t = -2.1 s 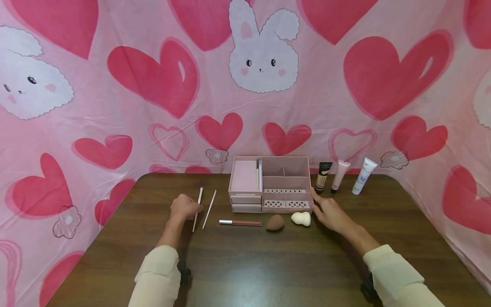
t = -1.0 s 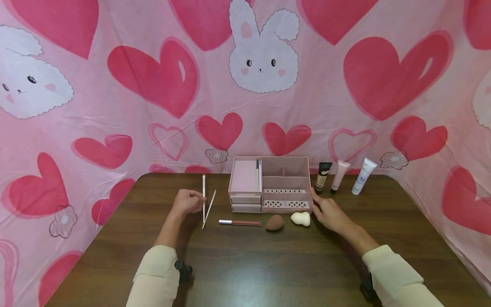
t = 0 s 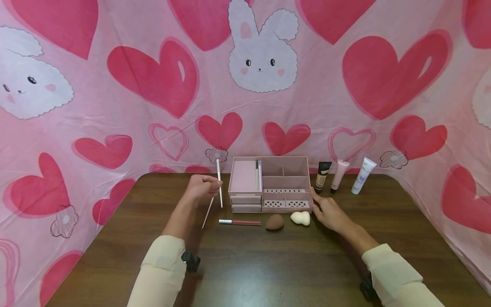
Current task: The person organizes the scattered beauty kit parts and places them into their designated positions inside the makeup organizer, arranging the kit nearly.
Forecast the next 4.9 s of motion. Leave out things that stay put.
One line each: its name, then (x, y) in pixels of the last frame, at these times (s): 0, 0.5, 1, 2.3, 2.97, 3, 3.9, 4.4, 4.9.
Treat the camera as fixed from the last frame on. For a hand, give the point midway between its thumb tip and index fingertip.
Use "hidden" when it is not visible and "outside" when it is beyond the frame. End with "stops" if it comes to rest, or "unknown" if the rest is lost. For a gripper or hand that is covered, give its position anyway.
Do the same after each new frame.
white makeup brush: (219, 182) (229, 176) (235, 170) (249, 170) (252, 174) stops
left hand: (220, 184) (229, 175) (236, 170) (250, 173) (253, 178) (253, 178) (253, 180) (253, 179) (245, 177)

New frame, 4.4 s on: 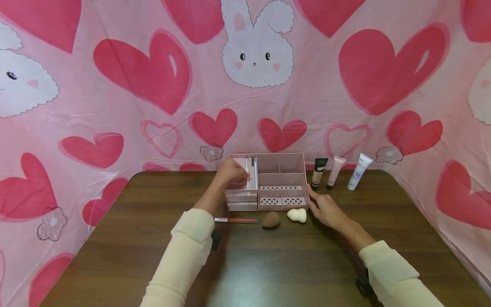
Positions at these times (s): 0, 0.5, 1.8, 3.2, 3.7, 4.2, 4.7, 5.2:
thin white makeup brush: (204, 209) (204, 209) (204, 209) (204, 207) (203, 208) (204, 208) (207, 204) (210, 193)
left hand: (248, 177) (241, 175) (208, 189) (203, 205) (202, 205) (204, 206) (207, 203) (208, 190)

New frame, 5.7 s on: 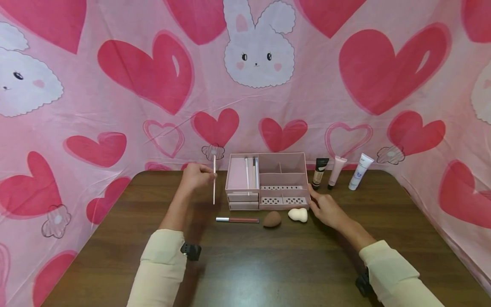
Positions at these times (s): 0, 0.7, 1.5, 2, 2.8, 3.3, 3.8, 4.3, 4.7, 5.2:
thin white makeup brush: (215, 179) (228, 173) (237, 167) (242, 169) stops
left hand: (214, 176) (226, 168) (237, 163) (241, 167) (242, 169) (243, 161) (232, 159) (228, 173) stops

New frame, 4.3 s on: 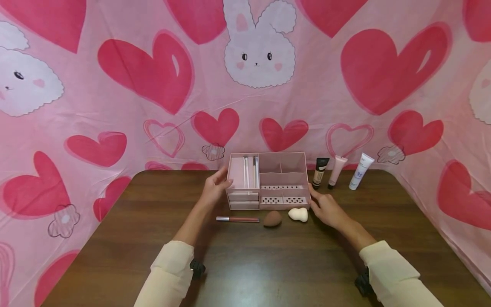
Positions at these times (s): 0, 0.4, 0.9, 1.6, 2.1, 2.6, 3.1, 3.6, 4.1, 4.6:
right hand: (310, 193) (311, 193) (311, 193) (311, 191) (277, 199) (243, 212) (234, 221) (233, 220) (232, 221) (234, 218)

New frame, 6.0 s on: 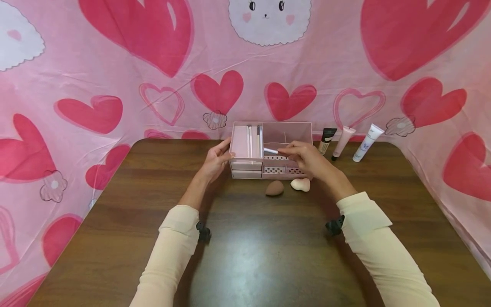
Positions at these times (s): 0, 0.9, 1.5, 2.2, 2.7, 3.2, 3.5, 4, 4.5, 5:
right hand: (285, 154) (283, 153) (284, 156) (285, 158) (285, 156) (286, 153) (285, 155) (282, 169) (272, 191) (273, 194)

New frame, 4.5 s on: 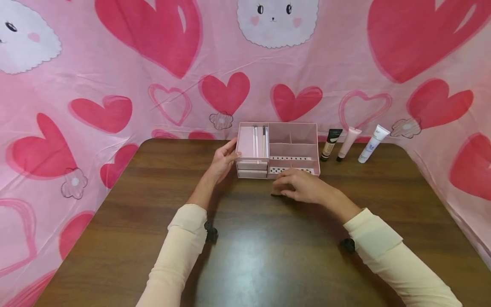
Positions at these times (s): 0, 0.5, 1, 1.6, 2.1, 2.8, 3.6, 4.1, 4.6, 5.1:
brown makeup sponge: (278, 189) (278, 188) (277, 187) (278, 187) (281, 175) (279, 167) stops
right hand: (278, 191) (278, 193) (277, 191) (277, 189) (282, 178) (281, 168) (279, 169) (280, 169) (281, 170) (285, 168)

